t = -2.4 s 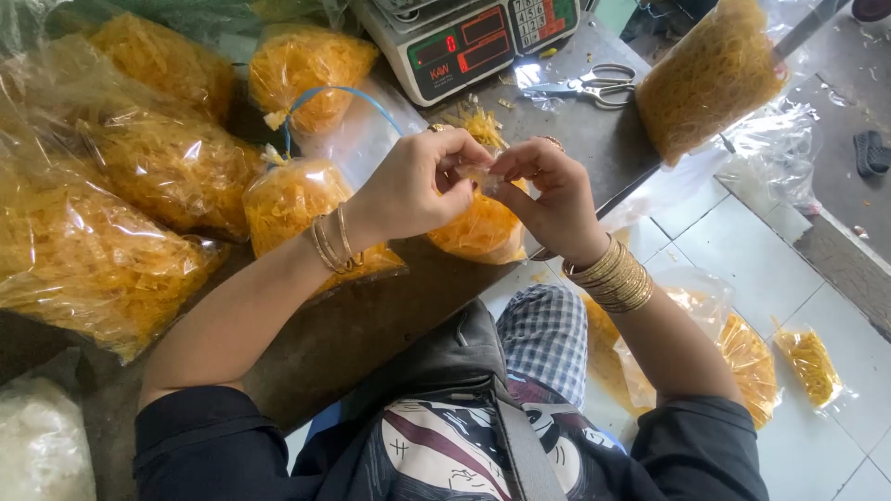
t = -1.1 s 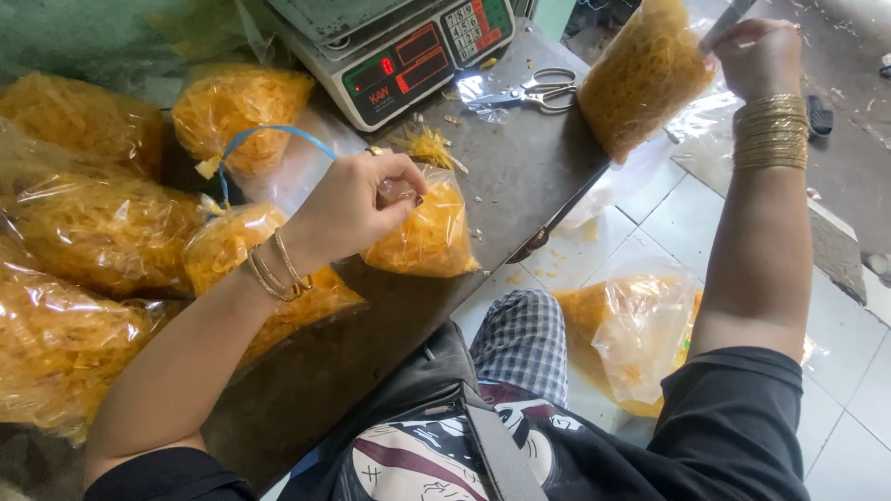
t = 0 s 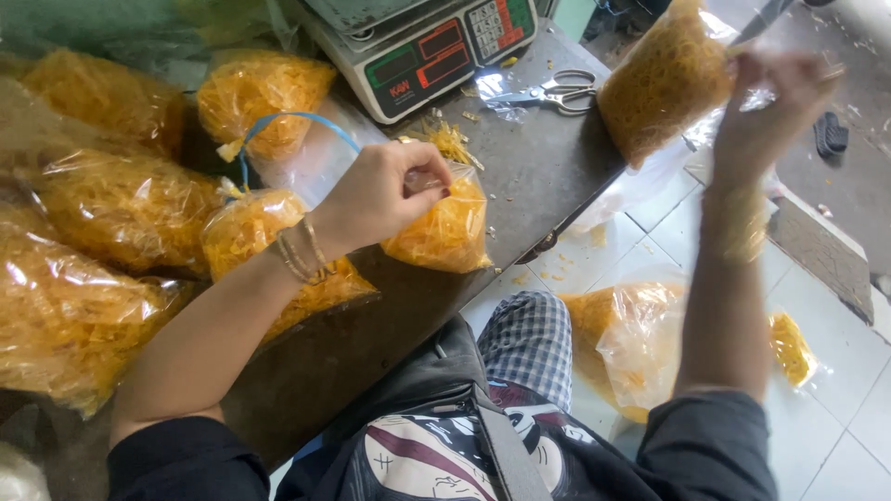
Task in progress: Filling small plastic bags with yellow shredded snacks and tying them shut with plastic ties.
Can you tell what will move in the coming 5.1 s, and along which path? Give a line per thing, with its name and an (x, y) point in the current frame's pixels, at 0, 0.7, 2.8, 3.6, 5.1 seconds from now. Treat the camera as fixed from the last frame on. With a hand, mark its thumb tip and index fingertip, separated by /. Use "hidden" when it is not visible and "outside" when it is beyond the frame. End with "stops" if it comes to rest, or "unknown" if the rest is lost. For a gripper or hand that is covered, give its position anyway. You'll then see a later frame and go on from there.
small clear bag of yellow shreds: (440, 225) (438, 224) (419, 269) (443, 267) (416, 300)
left hand: (446, 192)/(448, 191) (435, 170)/(444, 164) (413, 149)/(413, 142) (440, 214)/(448, 191) (445, 241)/(453, 238)
right hand: (755, 52)/(738, 56) (468, 188)/(456, 185) (494, 172)/(492, 157) (466, 223)/(431, 184) (458, 253)/(437, 253)

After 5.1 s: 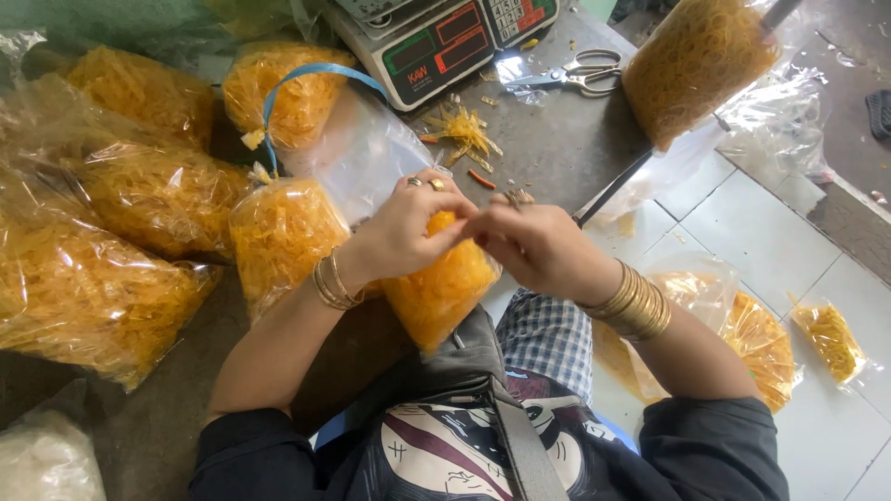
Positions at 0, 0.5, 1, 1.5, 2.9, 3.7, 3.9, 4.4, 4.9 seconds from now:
small clear bag of yellow shreds: (439, 285) (445, 286) (445, 240) (470, 256) (447, 247) (408, 259) (410, 261) (424, 178) (423, 301)
yellow rubber band: hidden hidden hidden hidden hidden (463, 200) (460, 203) (420, 200) (462, 228)
left hand: (468, 228)/(476, 225) (475, 236)/(479, 236) (458, 191)/(459, 182) (462, 242)/(441, 224) (453, 221)/(449, 208) (460, 210)/(464, 198) (454, 210)/(457, 205) (432, 134)/(425, 137) (449, 232)/(451, 201)
right hand: (480, 237)/(459, 238) (493, 213)/(487, 218) (511, 190)/(492, 172) (789, 32)/(791, 27) (831, 39)/(819, 35) (469, 215)/(468, 201) (477, 206)/(467, 203) (384, 334)/(395, 248) (501, 228)/(482, 244)

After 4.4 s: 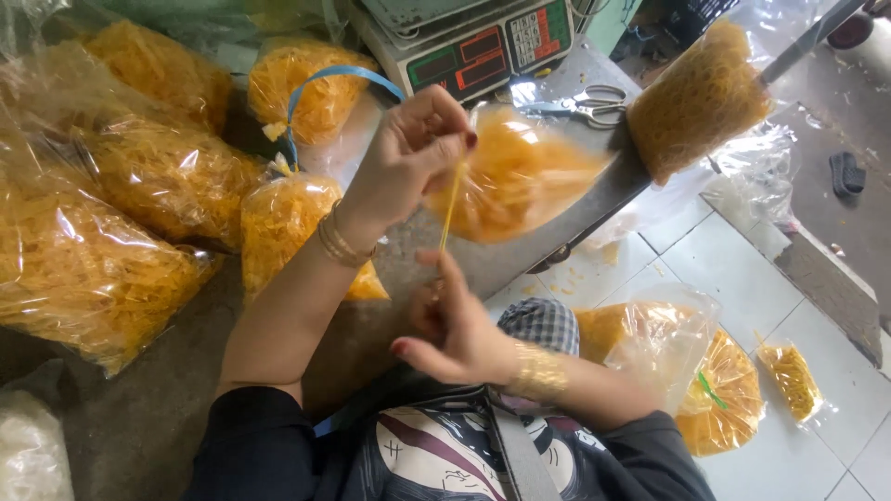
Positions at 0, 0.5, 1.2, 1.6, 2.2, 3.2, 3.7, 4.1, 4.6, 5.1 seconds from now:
small clear bag of yellow shreds: (518, 178) (475, 298) (452, 281) (411, 109) (279, 31) (246, 43) (228, 49) stops
small clear bag of yellow shreds: (174, 178) (174, 178) (174, 178) (174, 178) (174, 178) (174, 178) (264, 193) (348, 207) (474, 228) (473, 225)
blue plastic strip: (329, 71) (329, 71) (329, 71) (328, 79) (328, 91) (285, 74) (207, 43) stops
yellow rubber band: (451, 206) (487, 236) hidden hidden hidden hidden hidden hidden hidden hidden
left hand: (471, 144)/(464, 146) (476, 239)/(481, 209) (473, 261)/(486, 222) (448, 112)/(425, 93) (298, 51)/(317, 48) unknown
right hand: (400, 334)/(419, 251) (523, 240)/(503, 254) (494, 271)/(510, 272) (511, 192)/(494, 206) (345, 100)/(362, 92) (370, 137)/(362, 119) (424, 184)/(414, 179) unknown

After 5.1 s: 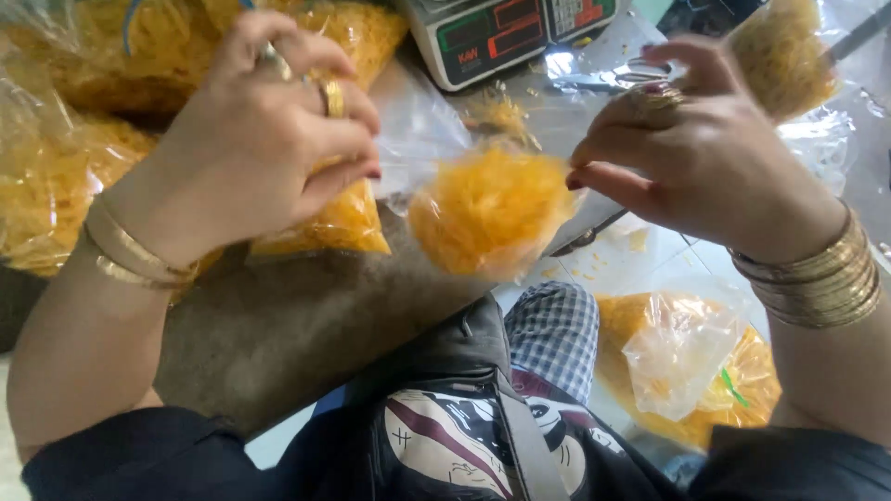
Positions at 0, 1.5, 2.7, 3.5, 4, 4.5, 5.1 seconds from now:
small clear bag of yellow shreds: (490, 212) (475, 207) (531, 243) (471, 236) (485, 231) (453, 232) (466, 232)
left hand: (376, 163)/(361, 156) (426, 144)/(408, 136) (437, 178)/(447, 204) (478, 175)/(497, 158) (503, 190)/(504, 161) (436, 208)/(436, 202) (465, 199)/(462, 194)
right hand: (578, 180)/(580, 173) (574, 150)/(573, 144) (599, 179)/(569, 201) (501, 200)/(486, 200) (500, 178)/(500, 157) (860, 44)/(888, 39) (816, 74)/(813, 65)

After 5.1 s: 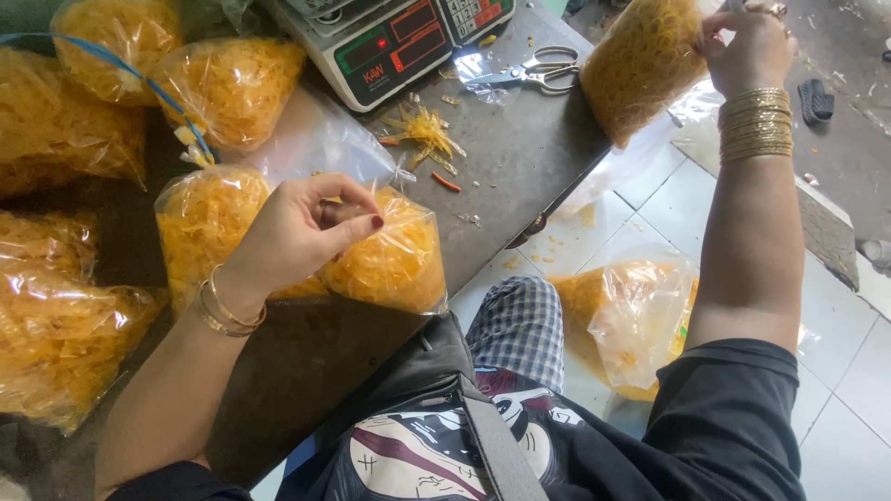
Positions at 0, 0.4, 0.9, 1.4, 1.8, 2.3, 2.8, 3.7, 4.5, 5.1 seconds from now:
small clear bag of yellow shreds: (390, 257) (389, 261) (409, 257) (445, 303) (378, 134) (395, 173) (486, 192) (403, 179) (388, 315) (381, 312)
yellow rubber band: hidden hidden (406, 186) (402, 185) (398, 183) (397, 200) (392, 201) (383, 203) hidden hidden
left hand: (381, 225)/(379, 220) (380, 221)/(383, 212) (414, 199)/(414, 170) (411, 227)/(409, 218) (380, 156)/(369, 161) (394, 175)/(398, 169) (398, 175)/(377, 168) (396, 224)/(388, 177) (402, 231)/(409, 234) (398, 236)/(409, 228)
right hand: (706, 35)/(701, 27) (741, 17)/(735, 13) (418, 177)/(409, 175) (462, 285)/(422, 248) (436, 223)/(408, 221) (421, 209)/(384, 188) (363, 318)/(374, 287) (442, 217)/(406, 190) (435, 236)/(418, 247) (430, 268)/(410, 264)

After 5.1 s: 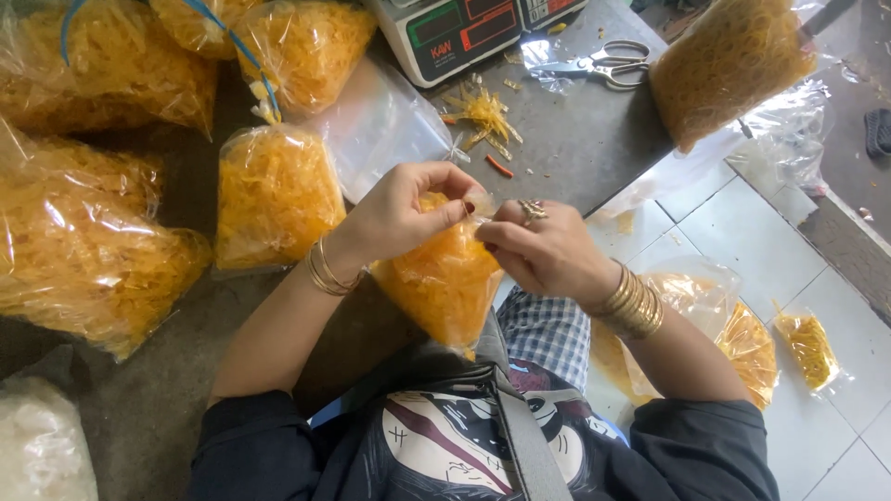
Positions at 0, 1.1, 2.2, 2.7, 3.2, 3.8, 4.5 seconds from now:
small clear bag of yellow shreds: (443, 278) (460, 250) (449, 240) (444, 238) (440, 239) (448, 230) (561, 287)
left hand: (471, 204)/(482, 198) (453, 214)/(460, 203) (453, 196)/(454, 185) (456, 197)/(456, 190) (452, 190)/(456, 186) (473, 183)/(482, 165) (445, 222)/(456, 215)
right hand: (496, 241)/(475, 235) (839, 17)/(825, 21) (807, 39)/(808, 28) (801, 40)/(802, 34) (856, 15)/(848, 11) (481, 183)/(474, 175) (425, 252)/(418, 242)

